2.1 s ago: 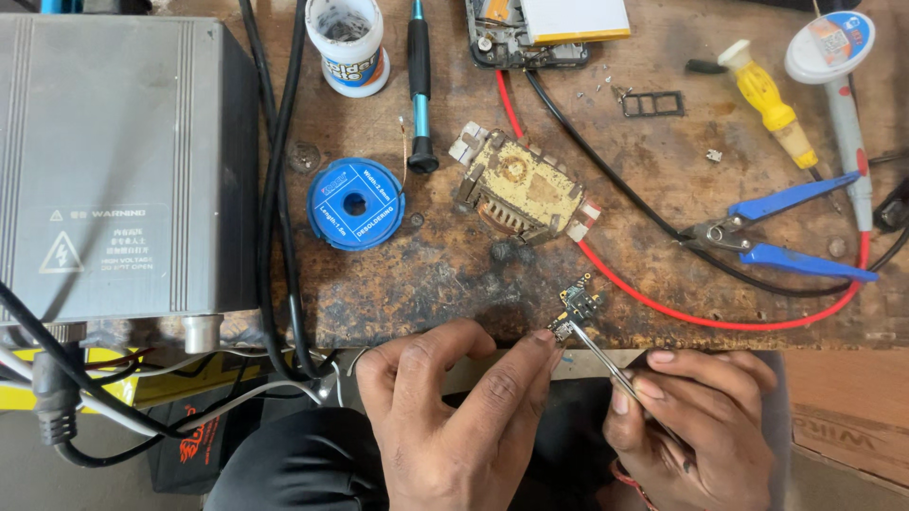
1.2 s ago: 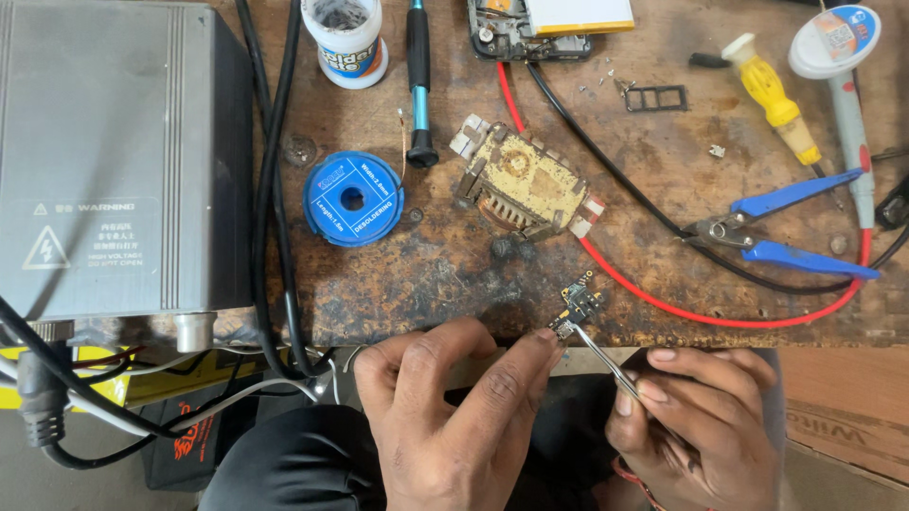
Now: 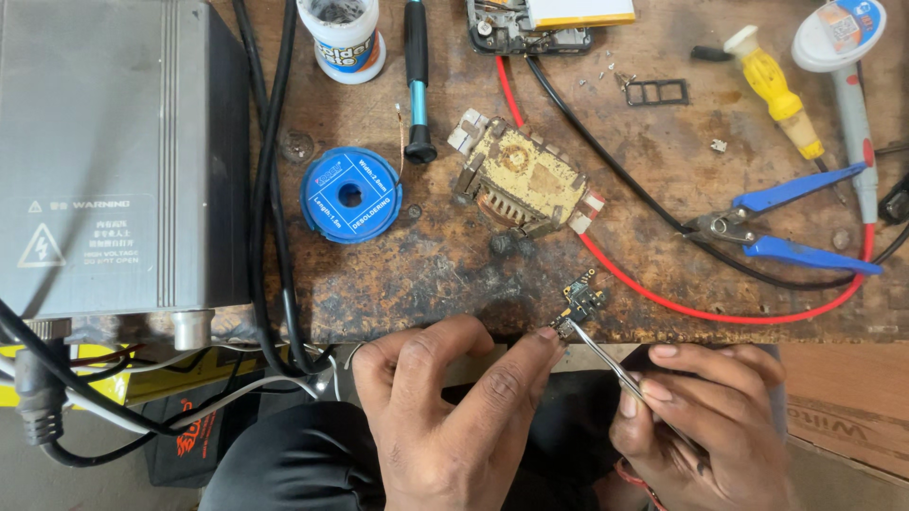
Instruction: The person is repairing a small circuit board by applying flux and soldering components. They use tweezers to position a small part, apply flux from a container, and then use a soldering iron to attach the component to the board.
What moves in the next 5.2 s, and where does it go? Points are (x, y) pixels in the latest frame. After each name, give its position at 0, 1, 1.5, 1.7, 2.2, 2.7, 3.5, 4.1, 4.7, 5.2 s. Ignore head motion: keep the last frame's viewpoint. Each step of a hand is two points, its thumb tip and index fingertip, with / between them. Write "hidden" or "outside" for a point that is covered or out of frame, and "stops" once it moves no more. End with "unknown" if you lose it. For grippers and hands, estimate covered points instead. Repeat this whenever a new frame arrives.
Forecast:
metal tweezers: (631, 383) (627, 392) (626, 393) (626, 393) (626, 394) (625, 394) (630, 395) (654, 406) outside outside
small black circuit board: (578, 304) (578, 305) (576, 304) (575, 305) (577, 304) (576, 304) (574, 304) (577, 302) (620, 326) (637, 362)
left hand: (544, 362)/(548, 339) (543, 374)/(548, 340) (537, 377)/(549, 344) (534, 379)/(550, 342) (539, 379)/(551, 341) (539, 378)/(550, 339) (541, 375)/(551, 342) (543, 370)/(548, 339) (559, 364)/(557, 349) (583, 387)/(579, 374)
right hand: (626, 391)/(659, 389) (622, 392)/(647, 392) (623, 385)/(644, 388) (621, 387)/(645, 389) (623, 387)/(642, 387) (620, 388)/(640, 385) (621, 402)/(650, 393) (654, 409)/(687, 399) outside outside

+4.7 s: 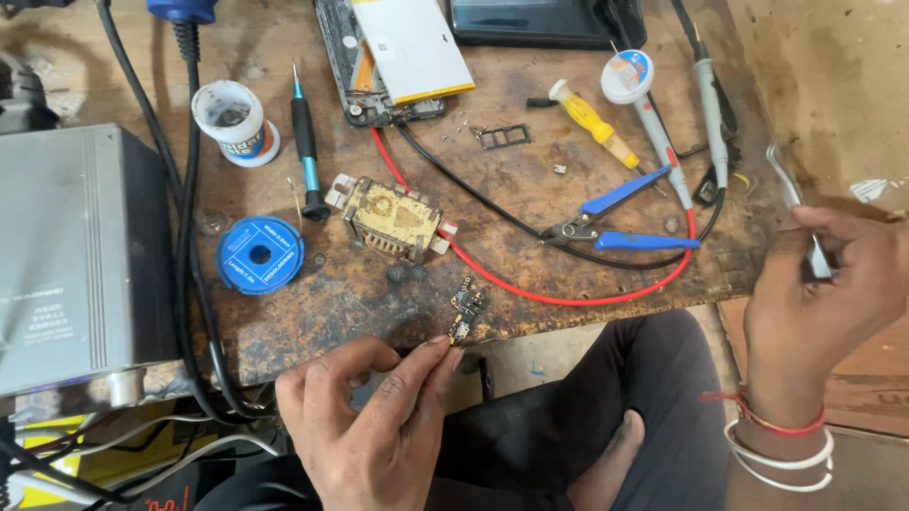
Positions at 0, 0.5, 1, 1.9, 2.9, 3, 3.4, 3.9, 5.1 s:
metal tweezers: (800, 210) (801, 218) hidden hidden hidden hidden (816, 223) stops
black and grey soldering iron: hidden hidden hidden hidden hidden hidden (736, 396) (734, 414) (788, 416)
left hand: (447, 354)/(433, 339) (461, 366)/(444, 351) (510, 489)/(419, 398) (425, 498)/(373, 351) outside/(557, 464) outside/(603, 495) outside (413, 423)/(388, 401) (613, 462)/(594, 433)

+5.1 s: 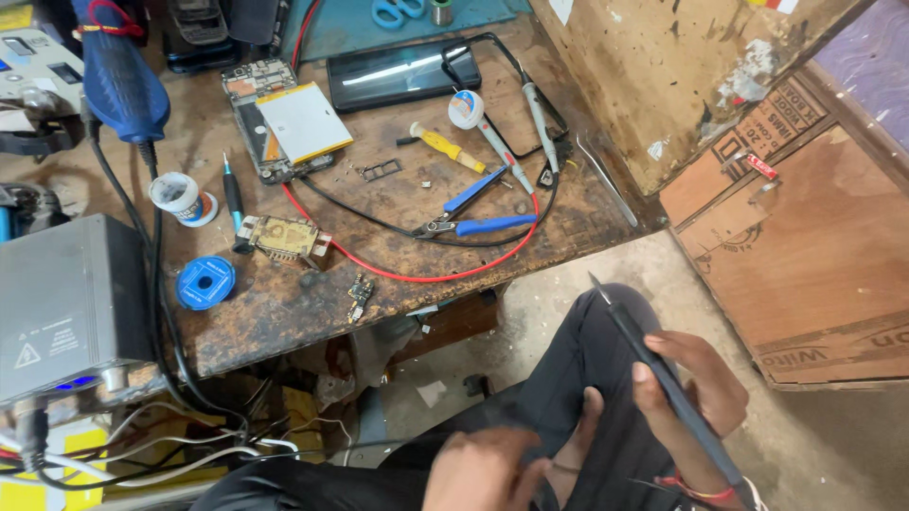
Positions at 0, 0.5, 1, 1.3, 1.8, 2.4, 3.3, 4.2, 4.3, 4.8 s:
small black circuit board: (361, 295) (361, 295) (353, 313) (373, 325) (376, 333) (383, 340) (391, 348) (392, 347) (387, 343) (386, 342)
black and grey soldering iron: (665, 380) (553, 378) (486, 318) (493, 343) (522, 373) (530, 409) (529, 414) (511, 400) (504, 397) (492, 391)
left hand: (545, 465)/(528, 440) (348, 360)/(314, 347) (351, 346)/(327, 327) (366, 351)/(340, 348) (373, 346)/(342, 359) (376, 357)/(344, 373) (384, 367)/(348, 382) (384, 367)/(352, 384) (378, 363)/(349, 378) (377, 360)/(344, 377)
right hand: (646, 358)/(661, 328) (497, 351)/(505, 313) (460, 326)/(461, 300) (477, 336)/(468, 318) (517, 370)/(506, 367) (537, 391)/(544, 396) (526, 396)/(557, 402) (514, 386)/(530, 402) (509, 385)/(523, 400) (506, 383)/(505, 392)

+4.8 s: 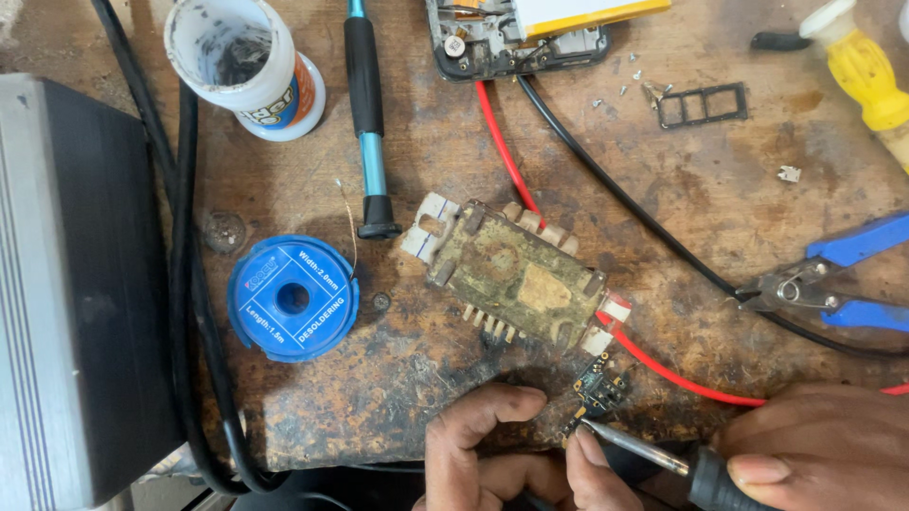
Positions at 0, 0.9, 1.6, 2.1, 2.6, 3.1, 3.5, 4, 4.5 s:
small black circuit board: (596, 390) (596, 391) (594, 392) (593, 393) (594, 392) (596, 387) (606, 389) (626, 447) (652, 479)
black and grey soldering iron: (721, 487) (700, 482) (703, 483) (707, 487) (715, 488) (805, 496) outside outside outside
left hand: (572, 410)/(503, 404) (575, 408)/(502, 399) (574, 409)/(501, 400) (571, 414)/(501, 401) (567, 416)/(503, 412) (574, 429)/(515, 411) (566, 471)/(527, 418) outside outside/(636, 461)
right hand: outside/(742, 495) outside/(726, 483) (746, 510)/(725, 477) outside/(740, 472) outside/(750, 454) (812, 486)/(830, 397) outside outside outside

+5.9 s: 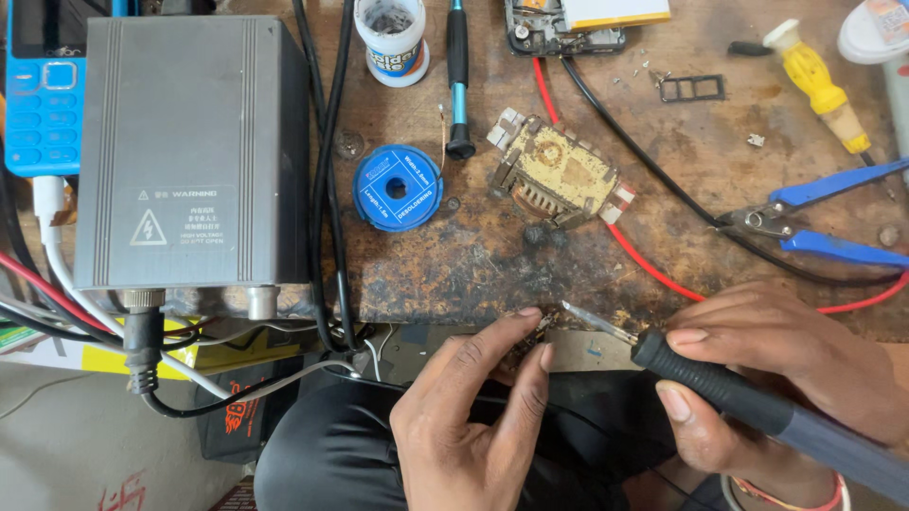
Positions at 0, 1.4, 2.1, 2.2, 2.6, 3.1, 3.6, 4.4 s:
black and grey soldering iron: (760, 409) (740, 412) (733, 417) (735, 418) (735, 417) (740, 418) (721, 418) (715, 408)
left hand: (546, 358)/(524, 312) (533, 338)/(521, 311) (541, 343)/(517, 317) (548, 344)/(505, 321) (526, 353)/(496, 340) (532, 355)/(497, 340) (530, 341)/(511, 359) (533, 339)/(505, 357)
right hand: (674, 380)/(695, 331) (667, 401)/(658, 357) (650, 405)/(646, 342) (653, 406)/(649, 341) (654, 403)/(656, 346) (659, 407)/(661, 362) (646, 409)/(645, 351) (630, 387)/(635, 343)

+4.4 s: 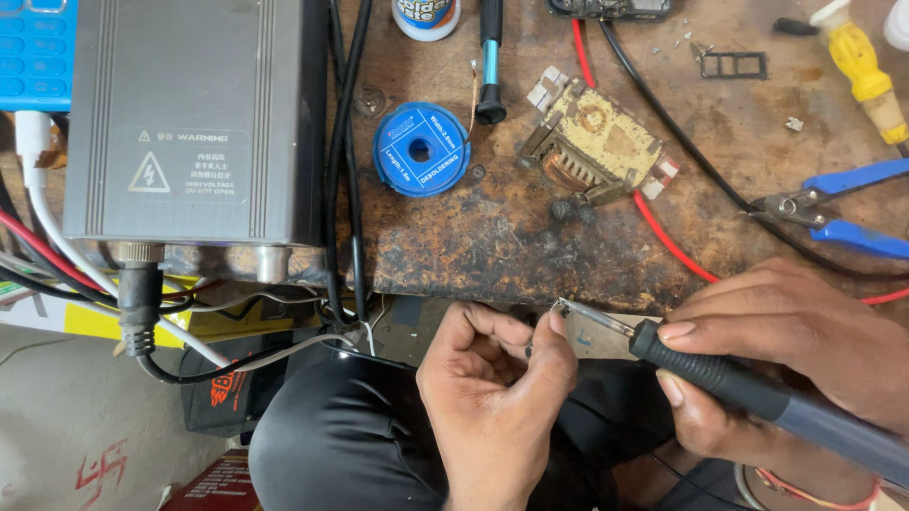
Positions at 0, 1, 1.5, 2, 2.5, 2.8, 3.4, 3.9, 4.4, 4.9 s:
small black circuit board: (548, 321) (549, 321) (550, 321) (550, 321) (551, 321) (556, 324) (558, 320) (559, 318) (563, 314) (579, 330)
black and grey soldering iron: (758, 396) (749, 407) (755, 409) (757, 411) (762, 414) (756, 428) (753, 424) (760, 423) (793, 413) (822, 393)
left hand: (556, 321)/(527, 339) (560, 321)/(528, 336) (559, 319)/(528, 337) (561, 318)/(528, 336) (558, 318)/(528, 336) (561, 322)/(530, 339) (559, 321)/(537, 347) (560, 322)/(532, 341) (559, 325)/(538, 343) (543, 340)/(546, 330)
right hand: (662, 373)/(676, 327) (649, 368)/(658, 335) (645, 366)/(659, 335) (658, 366)/(665, 334) (665, 376)/(663, 344) (657, 373)/(658, 341) (650, 377)/(664, 341) (660, 373)/(670, 337) (681, 364)/(703, 337) (727, 348)/(772, 321)

